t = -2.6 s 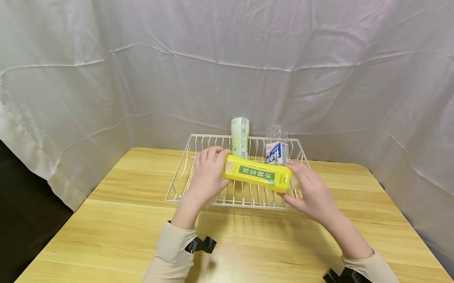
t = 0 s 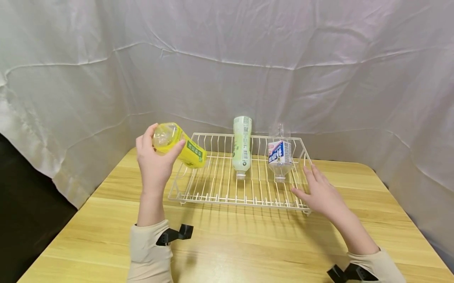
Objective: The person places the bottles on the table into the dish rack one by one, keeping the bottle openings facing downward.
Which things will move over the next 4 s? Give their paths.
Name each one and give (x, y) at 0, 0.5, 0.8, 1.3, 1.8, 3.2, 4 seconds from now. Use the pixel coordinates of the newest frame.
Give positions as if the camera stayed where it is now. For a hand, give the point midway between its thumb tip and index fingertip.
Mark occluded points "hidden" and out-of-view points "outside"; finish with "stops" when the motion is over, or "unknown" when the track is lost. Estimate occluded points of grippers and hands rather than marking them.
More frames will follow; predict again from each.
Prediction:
yellow-labeled plastic bottle: (182, 146) (187, 151) (193, 152) (199, 150) (201, 145) (207, 143) (207, 144)
left hand: (173, 132) (184, 136) (191, 137) (199, 134) (198, 119) (208, 119) unknown

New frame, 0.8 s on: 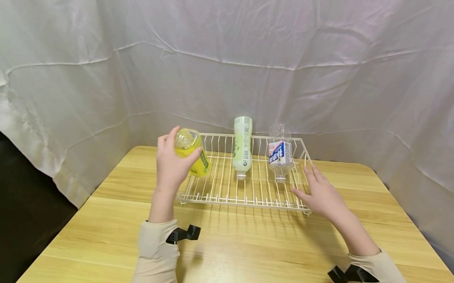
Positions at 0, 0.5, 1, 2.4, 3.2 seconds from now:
yellow-labeled plastic bottle: (194, 153) (199, 150) (201, 146) (207, 143) (207, 144)
left hand: (191, 137) (199, 134) (199, 119) (209, 119) unknown

